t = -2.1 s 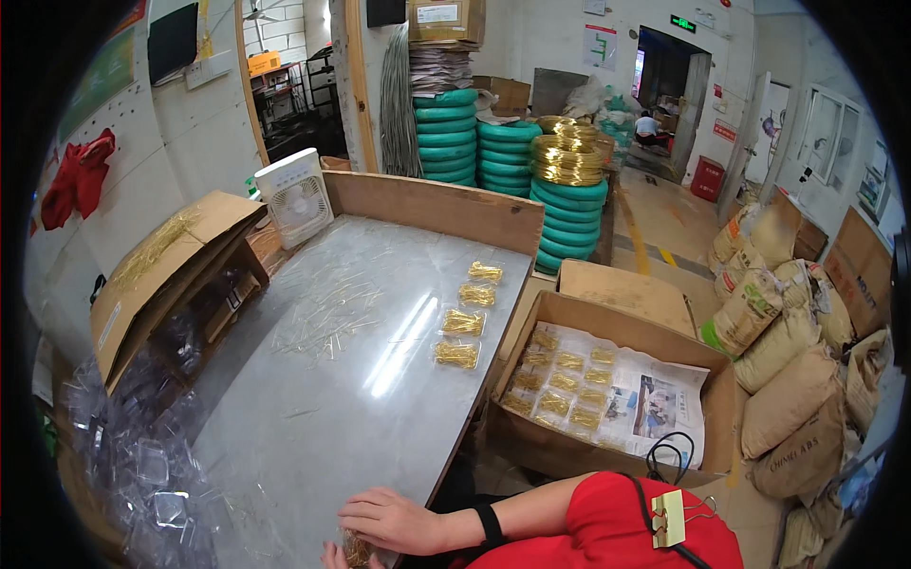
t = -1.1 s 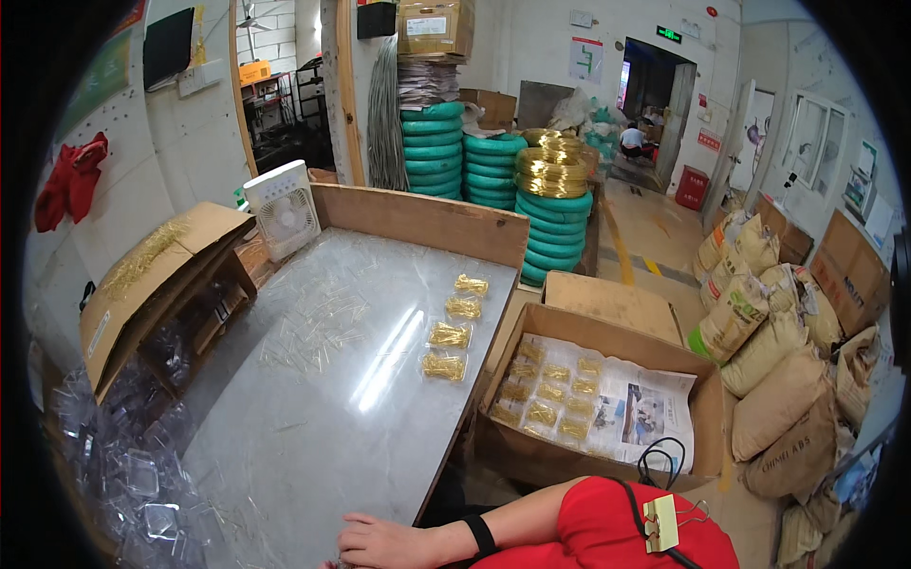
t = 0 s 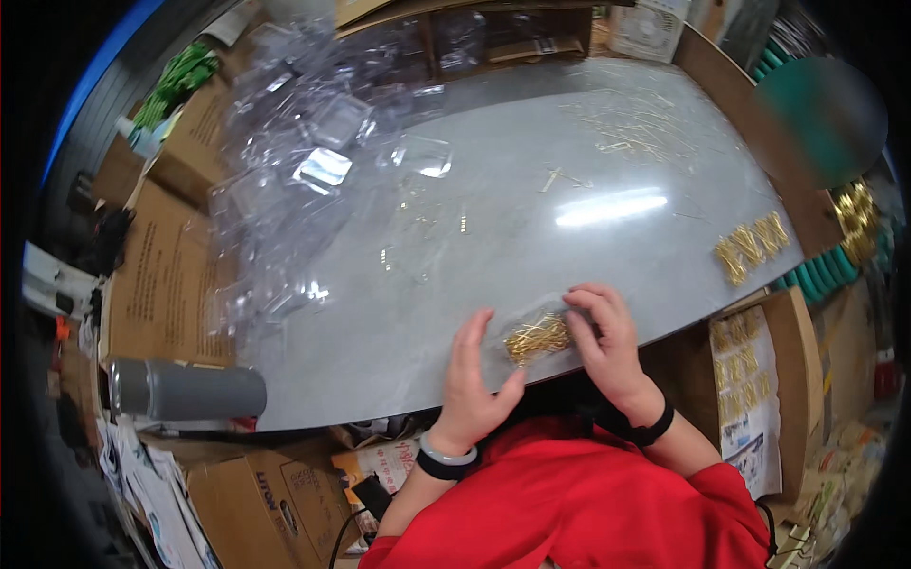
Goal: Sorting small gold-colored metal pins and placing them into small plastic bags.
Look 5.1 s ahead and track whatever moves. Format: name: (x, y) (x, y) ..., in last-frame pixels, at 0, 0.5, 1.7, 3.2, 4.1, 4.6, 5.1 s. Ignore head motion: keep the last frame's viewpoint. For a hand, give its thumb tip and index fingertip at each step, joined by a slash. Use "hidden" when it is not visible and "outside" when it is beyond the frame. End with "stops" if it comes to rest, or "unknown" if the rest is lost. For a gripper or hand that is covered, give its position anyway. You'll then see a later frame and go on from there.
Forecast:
clear plastic tray filled with gold pins: (538, 337) (538, 335) (462, 339) (427, 324) stops
bunch of gold pins: (629, 131) (629, 131) (519, 189) (558, 239) (539, 285) (526, 315) (531, 315)
left hand: (520, 373)/(489, 314) (537, 367)/(520, 320) (487, 377)/(456, 329) (506, 382)/(506, 356) (522, 360)/(519, 329) (523, 358)/(491, 300) (538, 351)/(517, 300)
right hand: (572, 315)/(568, 297) (560, 323)/(553, 297) (474, 228)/(451, 209) (573, 278)/(577, 232) (599, 282)/(609, 258) (568, 341)/(564, 300) (577, 256)/(552, 241)

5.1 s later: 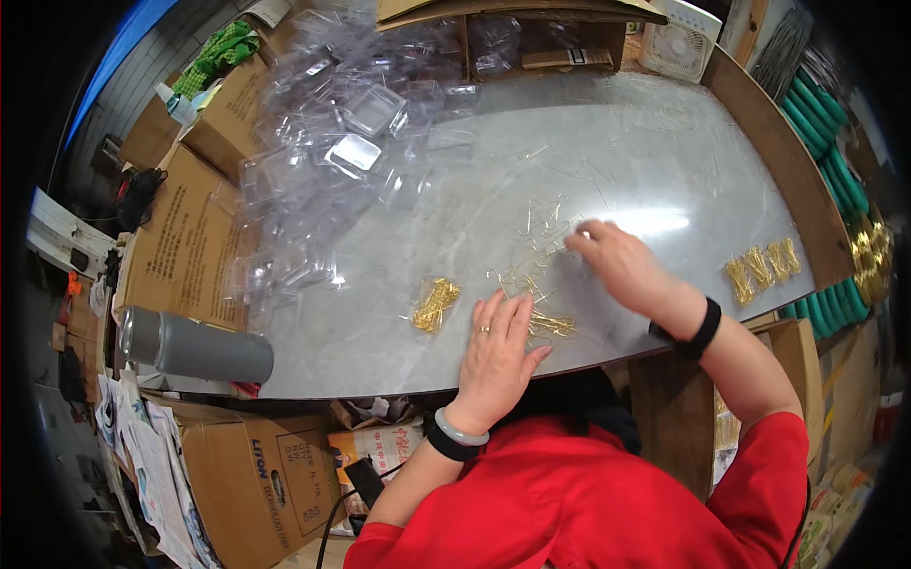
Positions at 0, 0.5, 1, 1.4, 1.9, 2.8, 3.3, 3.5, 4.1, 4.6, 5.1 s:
bunch of gold pins: (541, 313) (536, 309) (537, 319) (551, 315) (555, 326) (553, 330) (520, 330) (515, 332) (533, 328) (550, 323) (552, 323)
left hand: (543, 350)/(529, 297) (546, 344)/(505, 285) (548, 355)/(507, 288) (547, 356)/(531, 296) (551, 348)/(552, 307) (548, 347)/(546, 303) (510, 364)/(497, 286) (488, 369)/(494, 302) (518, 344)/(515, 307) (534, 353)/(523, 300) (540, 342)/(530, 305)
right hand: (592, 262)/(569, 244) (551, 271)/(540, 262) (572, 340)/(544, 296) (595, 321)/(583, 287) (594, 291)/(576, 271) (590, 315)/(576, 289) (533, 357)/(539, 297) (531, 355)/(524, 313) (542, 350)/(536, 308) (574, 338)/(560, 302) (564, 333)/(564, 293)

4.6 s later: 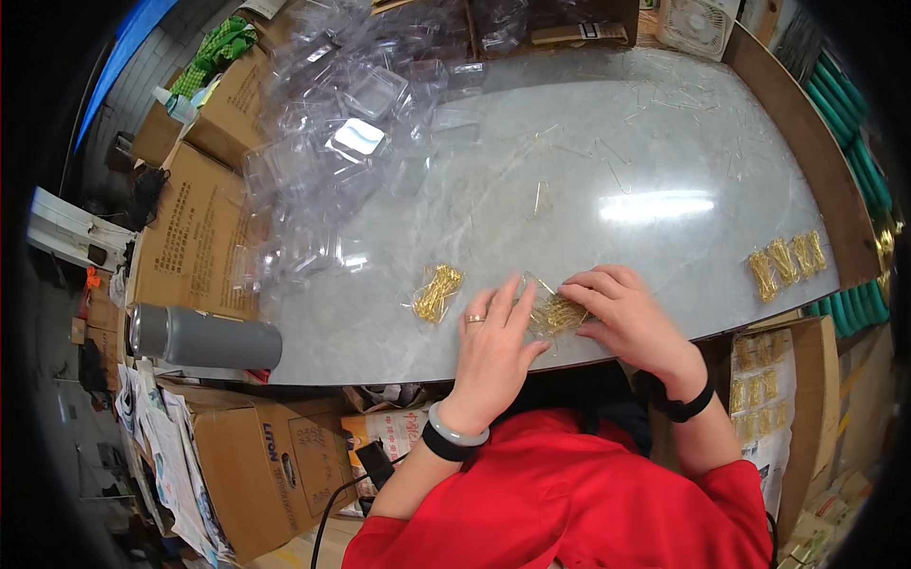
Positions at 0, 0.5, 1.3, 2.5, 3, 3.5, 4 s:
bunch of gold pins: (558, 313) (560, 313) (556, 316) (549, 324) (531, 324) (538, 319) (539, 319)
left hand: (541, 343)/(530, 287) (548, 331)/(538, 293) (546, 335)/(530, 289) (546, 337)/(537, 285) (523, 349)/(520, 287) (531, 337)/(523, 299) (532, 346)/(520, 299)
right hand: (584, 329)/(569, 291) (573, 324)/(573, 281) (571, 342)/(569, 281) (575, 329)/(566, 284) (548, 341)/(540, 302) (563, 338)/(547, 302) (565, 342)/(544, 301)

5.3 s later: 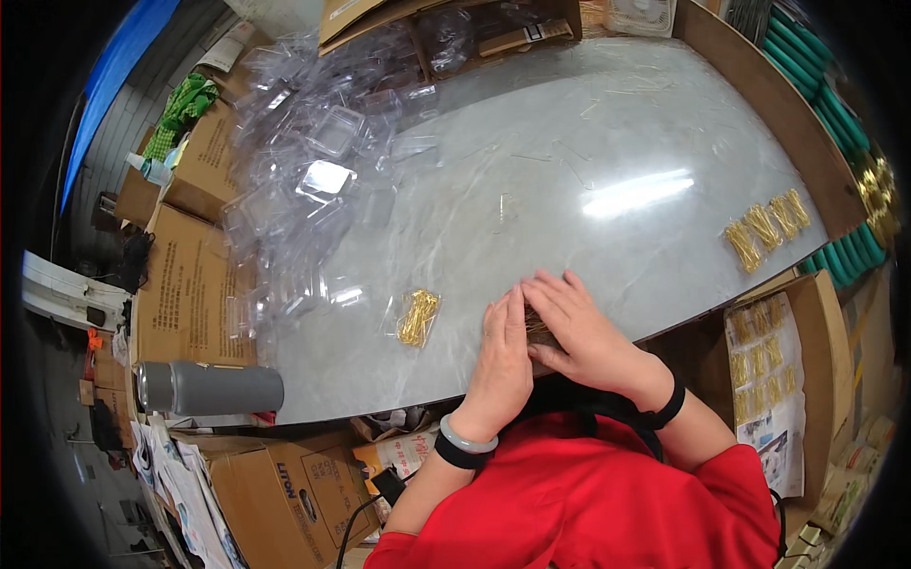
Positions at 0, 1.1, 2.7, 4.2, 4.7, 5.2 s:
clear plastic tray filled with gold pins: (417, 317) (417, 317) (422, 311) (511, 395) (479, 332) (479, 332)
bunch of gold pins: (537, 327) (525, 326) (536, 329) (533, 316) (546, 302) (539, 308)
left hand: (526, 343)/(516, 286) (521, 345)/(511, 292) (397, 334)/(405, 339) (469, 405)/(479, 404) (432, 310)/(432, 323) (365, 218)/(355, 232)
right hand: (542, 342)/(526, 288) (549, 342)/(528, 305) (564, 329)/(546, 309) (564, 325)/(546, 303) (574, 308)/(557, 287) (569, 312)/(553, 294)

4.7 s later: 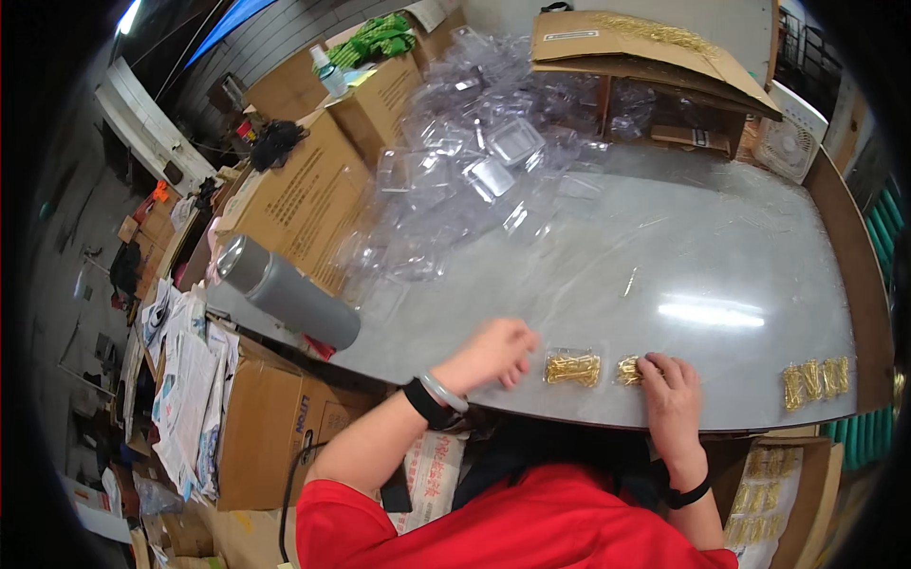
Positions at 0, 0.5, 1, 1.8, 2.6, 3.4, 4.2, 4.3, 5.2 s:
bunch of gold pins: (631, 370) (624, 372) (624, 368) (609, 416) (589, 387) (608, 387) (595, 390) (595, 390) (579, 384)
clear plastic tray: hidden hidden (514, 254) (596, 452) (591, 392) (609, 386) (600, 388) (600, 388) (579, 393)
left hand: (537, 335)/(528, 345) (501, 228)/(486, 235) (500, 238)/(496, 241) (577, 430)/(592, 431) (596, 399)/(586, 350) (597, 409)/(605, 365) (593, 410)/(592, 357) (592, 410)/(591, 357) (594, 411)/(577, 346)
right hand: (649, 384)/(645, 361) (645, 385)/(641, 365) (644, 383)/(639, 362) (632, 427)/(621, 406) (606, 396)/(598, 377) (622, 404)/(622, 377) (607, 409)/(613, 389) (606, 410)/(612, 392) (588, 393)/(591, 387)

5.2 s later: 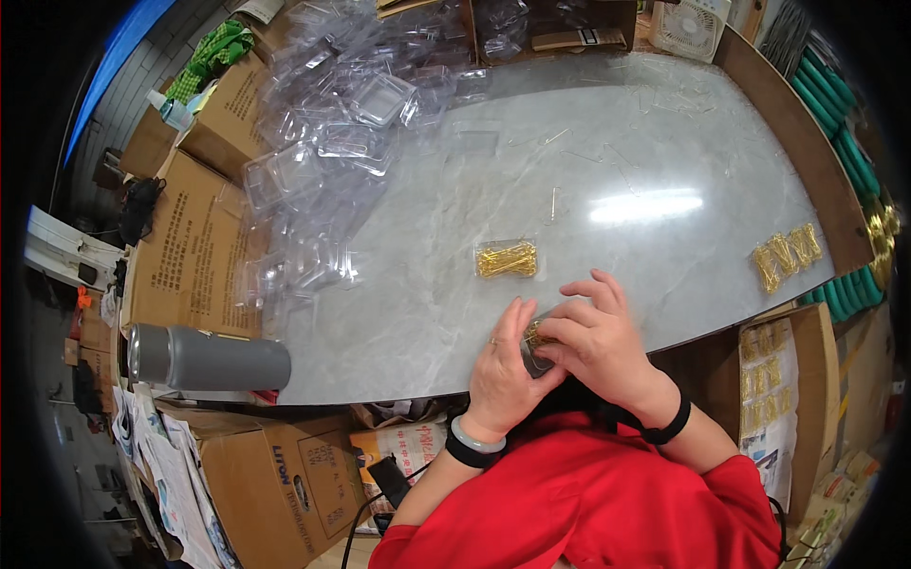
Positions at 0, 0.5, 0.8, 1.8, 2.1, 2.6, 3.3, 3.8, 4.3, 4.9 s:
bunch of gold pins: (535, 336) hidden hidden (561, 325) (563, 328) (550, 332) (524, 327) (495, 325) (493, 330) (491, 336)
clear plastic tray: (538, 346) (535, 351) (533, 352) (562, 328) (564, 328) (553, 338) (523, 330) (495, 325) (492, 330) (490, 335)
sparse batch of thin gold pins: (673, 95) (673, 95) (673, 95) (673, 95) (673, 95) (673, 95) (673, 95) (673, 95) (644, 112) (583, 219)
left hand: (562, 357)/(517, 296) (564, 357)/(516, 296) (564, 358)/(516, 297) (569, 356)/(541, 309) (568, 355)/(541, 316) (565, 357)/(528, 306) (525, 357)/(499, 323) (495, 365)/(464, 328) (482, 388)/(454, 343) (495, 377)/(461, 340)
right hand: (548, 342)/(548, 335) (546, 337)/(541, 331) (543, 335)/(536, 333) (583, 325)/(587, 311) (606, 339)/(611, 327) (578, 325)/(578, 308) (638, 214)/(609, 187) (755, 144)/(759, 142) (645, 108)/(648, 90) (580, 92)/(584, 74)

